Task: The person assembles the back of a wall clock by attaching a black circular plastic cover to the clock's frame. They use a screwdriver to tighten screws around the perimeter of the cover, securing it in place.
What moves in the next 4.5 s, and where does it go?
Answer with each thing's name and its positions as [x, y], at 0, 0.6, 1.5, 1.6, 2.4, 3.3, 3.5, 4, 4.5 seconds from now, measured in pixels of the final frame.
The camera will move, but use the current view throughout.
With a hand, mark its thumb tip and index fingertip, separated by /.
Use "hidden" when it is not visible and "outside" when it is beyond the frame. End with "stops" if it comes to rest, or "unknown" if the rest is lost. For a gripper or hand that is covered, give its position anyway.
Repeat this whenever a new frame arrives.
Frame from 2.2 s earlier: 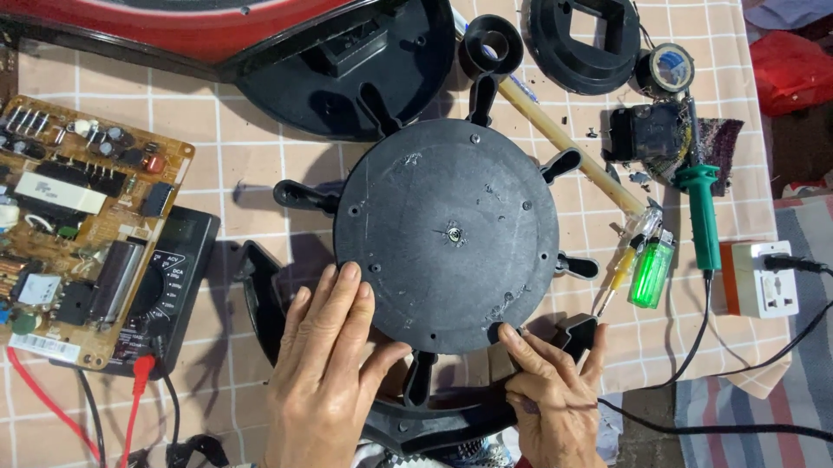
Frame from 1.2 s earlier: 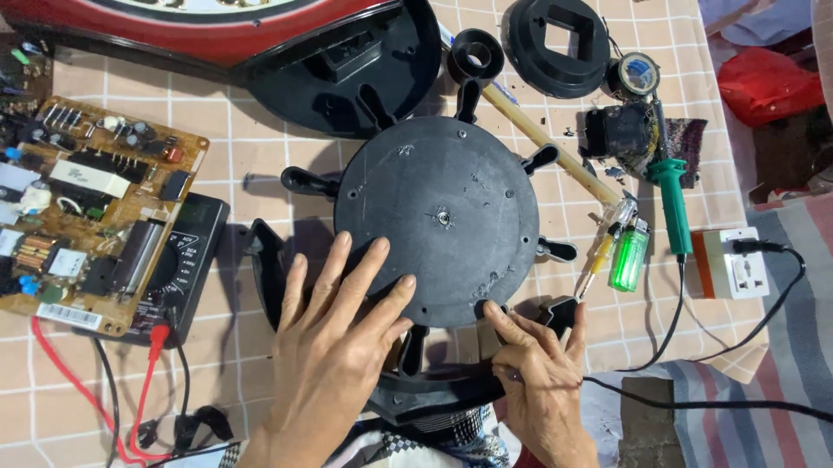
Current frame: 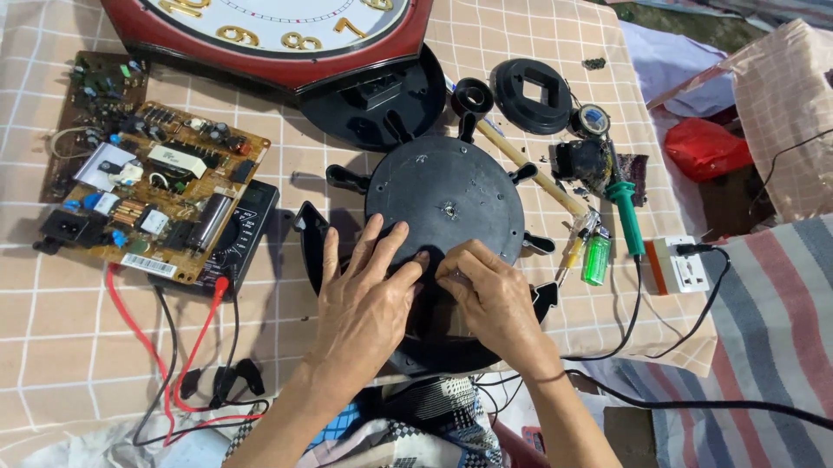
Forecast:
small red-handled screwdriver: hidden hidden hidden hidden [458, 277] [456, 289] [453, 289] [461, 277] [524, 270]
left hand: [410, 288]/[419, 275] [409, 285]/[419, 272] [408, 286]/[414, 280] [408, 286]/[413, 279] [402, 287]/[420, 265] [412, 292]/[397, 247] [412, 292]/[395, 246] [403, 294]/[391, 238] [413, 289]/[392, 235]
right hand: [442, 275]/[442, 278] [439, 279]/[438, 275] [436, 280]/[437, 271] [436, 280]/[438, 268] [435, 284]/[436, 276] [439, 290]/[445, 277] [437, 290]/[446, 277] [439, 287]/[445, 275] [493, 284]/[492, 273]

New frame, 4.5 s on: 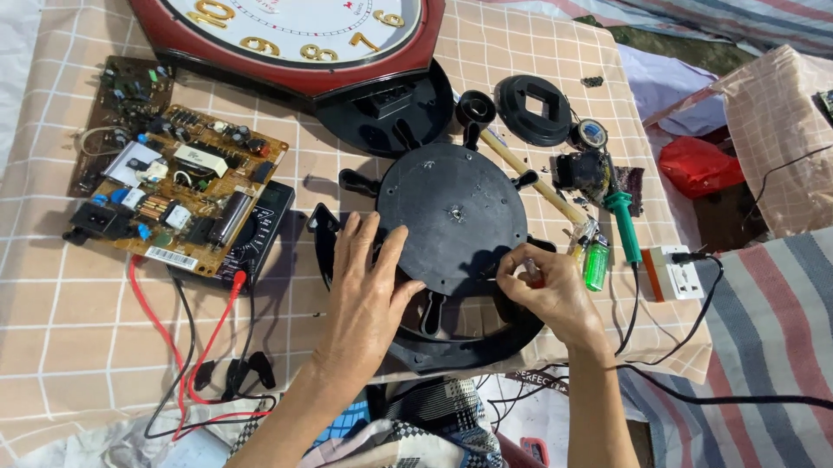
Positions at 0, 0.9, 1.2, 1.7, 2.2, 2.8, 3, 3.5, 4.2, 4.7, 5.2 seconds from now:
black circular plastic cover: [452, 218] [462, 204] [461, 202] [464, 201] [464, 201] [455, 208] stops
small red-handled screwdriver: [530, 270] [544, 314] [546, 312] [548, 310] [544, 312] [540, 319] [548, 301] [474, 267] [460, 272] stops
left hand: [424, 286]/[405, 233] [428, 270]/[403, 215] [423, 270]/[403, 211] [439, 262]/[407, 209] [435, 261]/[419, 214] [438, 278]/[429, 239] [436, 280]/[429, 240] [397, 281]/[422, 256] stops
right hand: [500, 284]/[499, 273] [516, 304]/[519, 310] [516, 303]/[522, 311] [517, 303]/[523, 307] [513, 304]/[519, 305] [509, 312]/[511, 315] [516, 293]/[515, 296] [458, 267]/[457, 273] [448, 271]/[449, 268] [451, 271]/[453, 272] [449, 269]/[453, 261]

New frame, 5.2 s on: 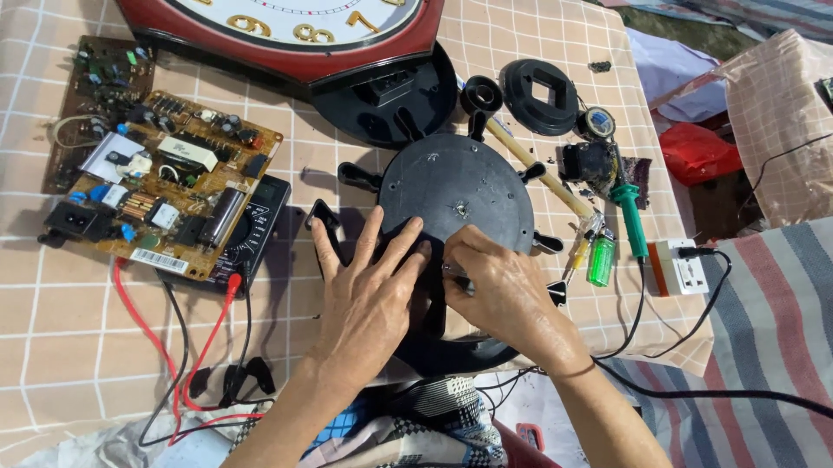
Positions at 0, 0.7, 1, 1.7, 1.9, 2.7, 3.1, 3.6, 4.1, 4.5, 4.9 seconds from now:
small red-handled screwdriver: [465, 285] [559, 304] [558, 311] [556, 318] [564, 314] [583, 307] [588, 305] [590, 303] [589, 302] [586, 304] [586, 309]
left hand: [399, 289]/[421, 258] [430, 289]/[403, 216] [431, 286]/[408, 208] [425, 291]/[419, 207] [416, 289]/[413, 211] [427, 286]/[424, 205] [425, 284]/[422, 202] [415, 274]/[421, 202] [421, 278]/[426, 201] [435, 282]/[432, 215] [436, 290]/[438, 226]
right hand: [452, 276]/[456, 266] [526, 299]/[527, 306] [529, 301]/[529, 305] [529, 302]/[526, 311] [534, 295]/[532, 307] [546, 298]/[550, 308] [553, 293]/[558, 306] [554, 294]/[558, 306] [554, 293]/[557, 305] [550, 297]/[553, 306] [549, 296]/[548, 308]

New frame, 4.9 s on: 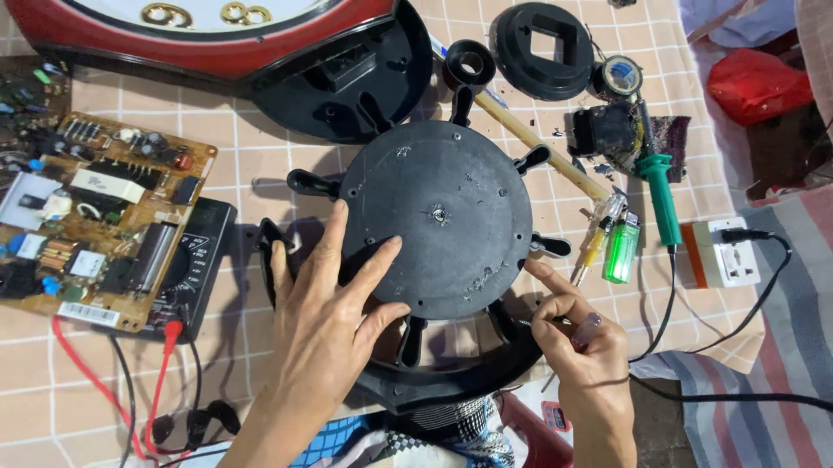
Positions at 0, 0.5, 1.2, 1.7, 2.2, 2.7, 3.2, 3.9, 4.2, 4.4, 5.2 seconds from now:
black circular plastic cover: [435, 220] [419, 236] [400, 238] [394, 241] [395, 255] [389, 258] [392, 255] [404, 249] [396, 261] stops
small red-handled screwdriver: [583, 333] [509, 325] [411, 315] [410, 340] [409, 377] [422, 359] [423, 358] [449, 367] [448, 337] [468, 342] [482, 372]
small silver screw: [526, 322] hidden hidden hidden [387, 334] [382, 334] [380, 336] [387, 336] [391, 329] [392, 328] hidden
left hand: [403, 314]/[395, 243] [394, 322]/[389, 265] [348, 331]/[367, 286] [355, 328]/[367, 276] [382, 334]/[370, 277] [375, 336]/[367, 285] [377, 335]/[368, 286] [386, 330]/[376, 274] [374, 339]/[373, 287] [377, 340]/[371, 285] [452, 339]/[442, 354]
right hand: [537, 317]/[538, 330] [454, 332]/[456, 339] [393, 314]/[406, 310] [392, 323]/[401, 317] [417, 368]/[421, 353] [431, 347]/[436, 335] [432, 344]/[435, 328] [388, 358]/[409, 369] [426, 326]/[435, 346] [430, 311]/[463, 371] [421, 347]/[423, 302]

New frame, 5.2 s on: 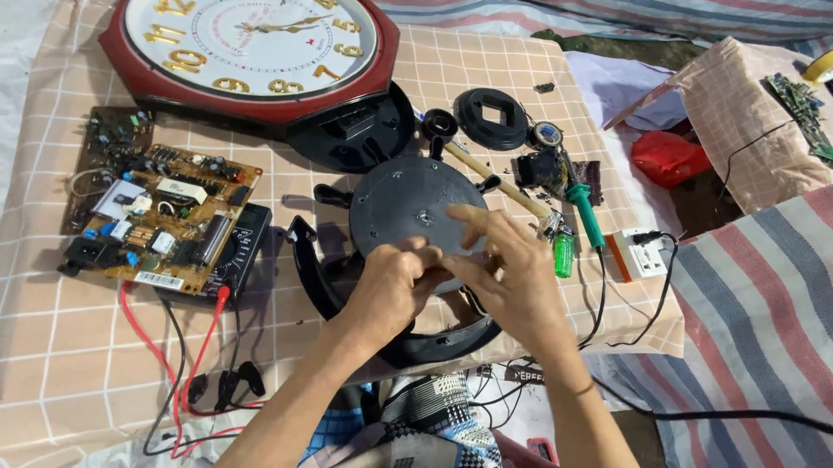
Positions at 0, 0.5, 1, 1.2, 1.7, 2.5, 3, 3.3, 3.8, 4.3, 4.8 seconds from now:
black circular plastic cover: [420, 222] [421, 218] [416, 219] [416, 217] [418, 218] [427, 220] [429, 223] [432, 223] [438, 219] [431, 224] [427, 227]
small red-handled screwdriver: [484, 260] hidden hidden hidden hidden [541, 262] hidden hidden hidden hidden hidden
small silver screw: hidden hidden hidden hidden hidden [419, 274] [419, 274] [424, 275] [445, 274] [432, 281] [422, 282]
left hand: [459, 279]/[453, 288] [437, 272]/[434, 276] [449, 270]/[438, 268] [445, 268]/[440, 271] [440, 269]/[431, 261] [380, 230]/[365, 205] [396, 218]/[365, 184] [406, 211]/[378, 172] [392, 212]/[355, 178] [376, 225]/[359, 194] [365, 228]/[353, 199]
right hand: [445, 253]/[447, 216] [433, 253]/[454, 256] [440, 249]/[437, 251] [436, 253]/[446, 251] [429, 250]/[428, 241] [556, 229]/[548, 225] [498, 240]/[497, 222] [499, 241]/[498, 224] stops

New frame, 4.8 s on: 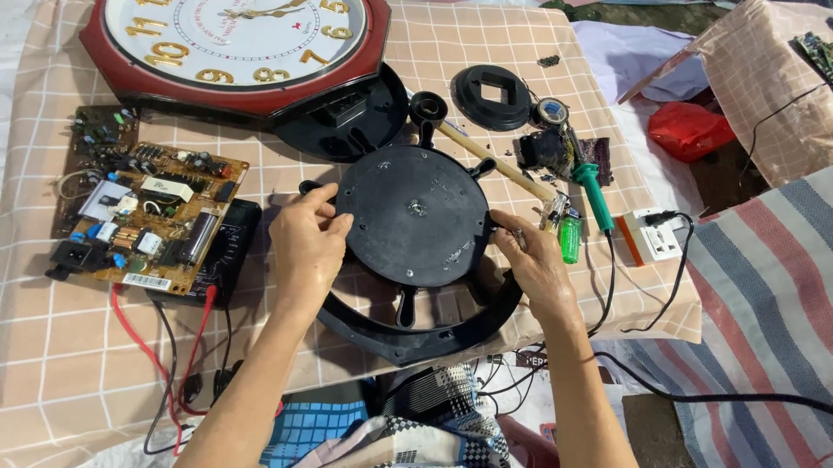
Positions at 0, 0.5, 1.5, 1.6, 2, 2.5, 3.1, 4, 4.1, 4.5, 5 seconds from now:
small red-handled screwdriver: hidden hidden hidden hidden hidden hidden hidden [461, 256] [456, 254] [418, 264] [419, 260]
left hand: [350, 218]/[337, 189] [350, 216]/[335, 188] [350, 221]/[339, 192] [355, 220]/[342, 191] [352, 221]/[341, 194] [354, 228]/[343, 201] [382, 242]/[370, 203] [396, 288]/[405, 272] stops
right hand: [496, 228]/[489, 209] [496, 228]/[489, 211] [509, 235]/[502, 222] [508, 231]/[501, 215] [502, 229]/[495, 213] [501, 230]/[495, 212] [501, 229]/[494, 209] [441, 258]/[434, 255] [437, 251]/[427, 252] [426, 244]/[422, 252] [407, 245]/[415, 256]

